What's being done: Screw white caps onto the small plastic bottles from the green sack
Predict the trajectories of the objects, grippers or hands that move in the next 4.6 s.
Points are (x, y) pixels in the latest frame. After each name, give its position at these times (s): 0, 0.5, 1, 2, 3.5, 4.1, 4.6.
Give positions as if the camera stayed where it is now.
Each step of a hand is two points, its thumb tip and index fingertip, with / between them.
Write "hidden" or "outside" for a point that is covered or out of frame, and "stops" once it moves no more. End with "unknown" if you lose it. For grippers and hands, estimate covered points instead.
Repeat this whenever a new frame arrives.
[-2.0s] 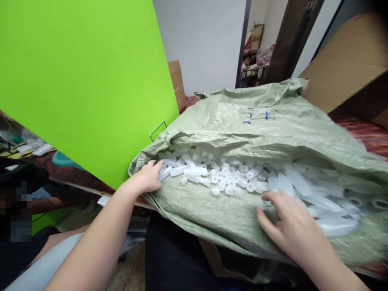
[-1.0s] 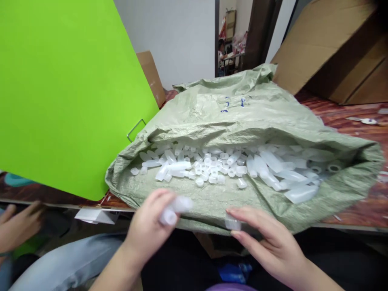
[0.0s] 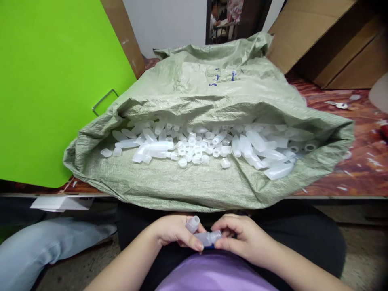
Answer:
small translucent plastic bottle: (203, 239) (206, 236) (207, 227) hidden hidden hidden hidden
small translucent plastic bottle: (192, 225) (196, 225) (197, 221) hidden (202, 236) (201, 240) (201, 226)
white bottle cap: (216, 237) (218, 237) (215, 226) hidden hidden hidden hidden
white bottle cap: (226, 163) (226, 163) (226, 163) (226, 163) (213, 237) (214, 244) (213, 225)
left hand: (203, 253)/(204, 246) (206, 249)/(207, 239) (207, 240)/(207, 228) (212, 209)/(212, 200) (214, 261)/(202, 241) (208, 268)/(198, 249) (208, 242)/(205, 235)
right hand: (215, 244)/(213, 236) (214, 223)/(218, 245) (216, 223)/(215, 234) (216, 213)/(211, 212) (222, 247)/(211, 237) (222, 241)/(210, 235) (214, 241)/(211, 221)

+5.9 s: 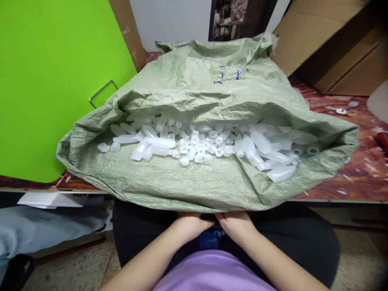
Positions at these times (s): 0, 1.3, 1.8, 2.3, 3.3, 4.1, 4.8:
small translucent plastic bottle: hidden hidden hidden hidden (188, 193) (200, 182) (200, 187)
white bottle cap: hidden (219, 173) (218, 176) (220, 176) (223, 194) (226, 190) (222, 193)
small translucent plastic bottle: hidden hidden hidden hidden (189, 207) (191, 198) (182, 200)
left hand: (216, 224)/(218, 212) (126, 149)/(129, 122) (133, 141)/(139, 129) unknown
right hand: (217, 214)/(211, 216) (217, 178)/(212, 168) (218, 181)/(212, 172) (219, 179)/(213, 170) (221, 200)/(214, 185) (224, 199)/(223, 184) (224, 197)/(215, 189)

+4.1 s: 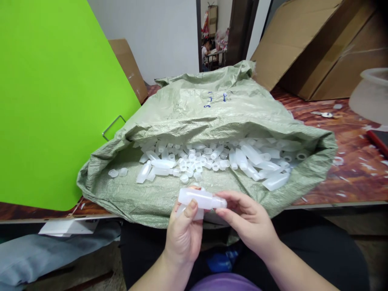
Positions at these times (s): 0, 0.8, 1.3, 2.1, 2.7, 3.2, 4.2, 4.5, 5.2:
small translucent plastic bottle: (196, 198) (197, 202) (198, 210) (199, 228) (222, 243) hidden hidden hidden hidden
white bottle cap: (221, 204) (219, 207) (219, 217) (225, 241) (235, 248) hidden hidden hidden hidden
small translucent plastic bottle: (189, 213) (182, 216) (180, 222) (175, 236) (158, 220) (179, 232) (194, 228) (204, 231) (212, 243)
small translucent plastic bottle: hidden hidden hidden (195, 200) (168, 194) (190, 208) (190, 241) (196, 249) (202, 261)
white bottle cap: hidden hidden hidden hidden hidden hidden (209, 232) (222, 234) (233, 248)
left hand: (195, 201)/(194, 190) (195, 205)/(193, 193) (193, 210)/(193, 198) (196, 227)/(199, 219) (169, 217)/(167, 208) (184, 228)/(187, 227) (177, 206)/(199, 223) (190, 210)/(206, 240) (213, 230)/(213, 252)
right hand: (220, 212)/(217, 198) (220, 210)/(212, 203) (216, 219)/(214, 215) (215, 242)/(232, 253) (233, 249)/(239, 253) (230, 181)/(224, 177) (218, 245)/(206, 237) (226, 245)/(217, 230) (238, 255)/(233, 255)

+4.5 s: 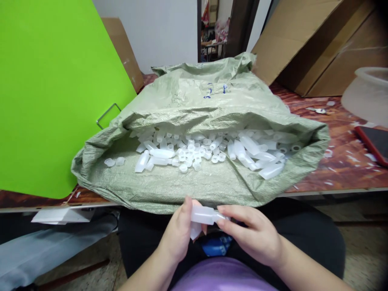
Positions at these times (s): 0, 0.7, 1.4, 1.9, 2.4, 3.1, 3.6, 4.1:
small translucent plastic bottle: (203, 215) (211, 226) (214, 228) (215, 221) hidden hidden hidden hidden
small translucent plastic bottle: (195, 231) (201, 241) (204, 243) (207, 234) (210, 236) (216, 237) (213, 243) (211, 239)
white bottle cap: (221, 217) (230, 230) (226, 231) hidden hidden hidden hidden hidden
white bottle cap: hidden hidden hidden hidden hidden (238, 228) (227, 245) (223, 238)
left hand: (189, 195)/(204, 224) (212, 214)/(211, 234) (212, 216)/(212, 241) (211, 212)/(210, 228) unknown
right hand: (224, 227)/(215, 213) (235, 235)/(229, 236) (222, 231)/(221, 230) (222, 209)/(216, 225) (231, 170)/(230, 169) (241, 234)/(228, 226) (227, 247)/(216, 239) (224, 237)/(219, 236)

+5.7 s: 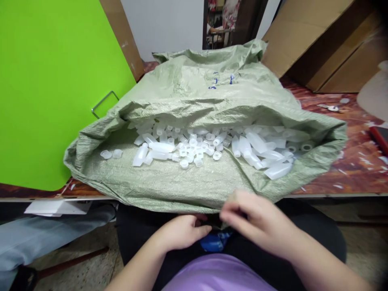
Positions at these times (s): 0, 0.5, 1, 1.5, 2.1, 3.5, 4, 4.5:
small translucent plastic bottle: (162, 147) (162, 147) (173, 170) (192, 209) (209, 219) (211, 230) (207, 223) hidden
small translucent plastic bottle: (161, 155) (161, 155) (166, 177) (174, 212) (183, 218) (192, 228) (191, 226) (197, 229)
white bottle cap: hidden (217, 158) (226, 177) (223, 211) (228, 231) (226, 234) hidden hidden
left hand: (212, 230)/(211, 221) (148, 164)/(151, 145) (161, 157)/(169, 142) (200, 210)/(194, 191) (208, 216)/(197, 219) (212, 226)/(206, 223) (205, 218)/(203, 218) (204, 211)/(201, 211)
right hand: (224, 210)/(223, 212) (214, 161)/(217, 158) (225, 187)/(221, 169) (225, 223)/(221, 208) (237, 248)/(226, 249) (225, 222)/(222, 237) (215, 219)/(214, 228) (211, 211)/(205, 212)

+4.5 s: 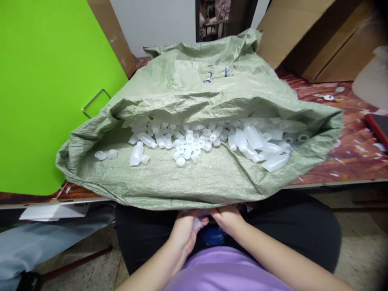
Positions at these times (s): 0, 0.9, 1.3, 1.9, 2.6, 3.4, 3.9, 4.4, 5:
small translucent plastic bottle: (197, 225) (198, 224) (214, 233) (212, 227) (209, 236) (213, 243) (208, 213) hidden hidden
white bottle cap: hidden hidden (225, 227) (221, 223) (219, 235) (221, 242) hidden hidden hidden
small translucent plastic bottle: (136, 154) (136, 154) (136, 154) (136, 154) (136, 154) (136, 154) (136, 154) (135, 156) (154, 170)
white bottle cap: hidden (181, 161) (181, 161) (181, 161) (181, 161) (181, 161) (181, 161) (180, 161) (199, 183)
left hand: (203, 207)/(201, 206) (209, 231)/(207, 226) (230, 251)/(232, 240) (220, 245)/(216, 241) (216, 249)/(210, 244) (222, 265)/(213, 259) (219, 225)/(218, 216) (134, 162)/(135, 155) (144, 179)/(151, 167)
right hand: (211, 205)/(205, 207) (203, 170)/(199, 157) (228, 238)/(215, 224) (221, 228)/(222, 229) (218, 241)/(215, 236) (214, 241)/(220, 243) (218, 214)/(218, 219) (177, 167)/(183, 164) (200, 193)/(194, 181)

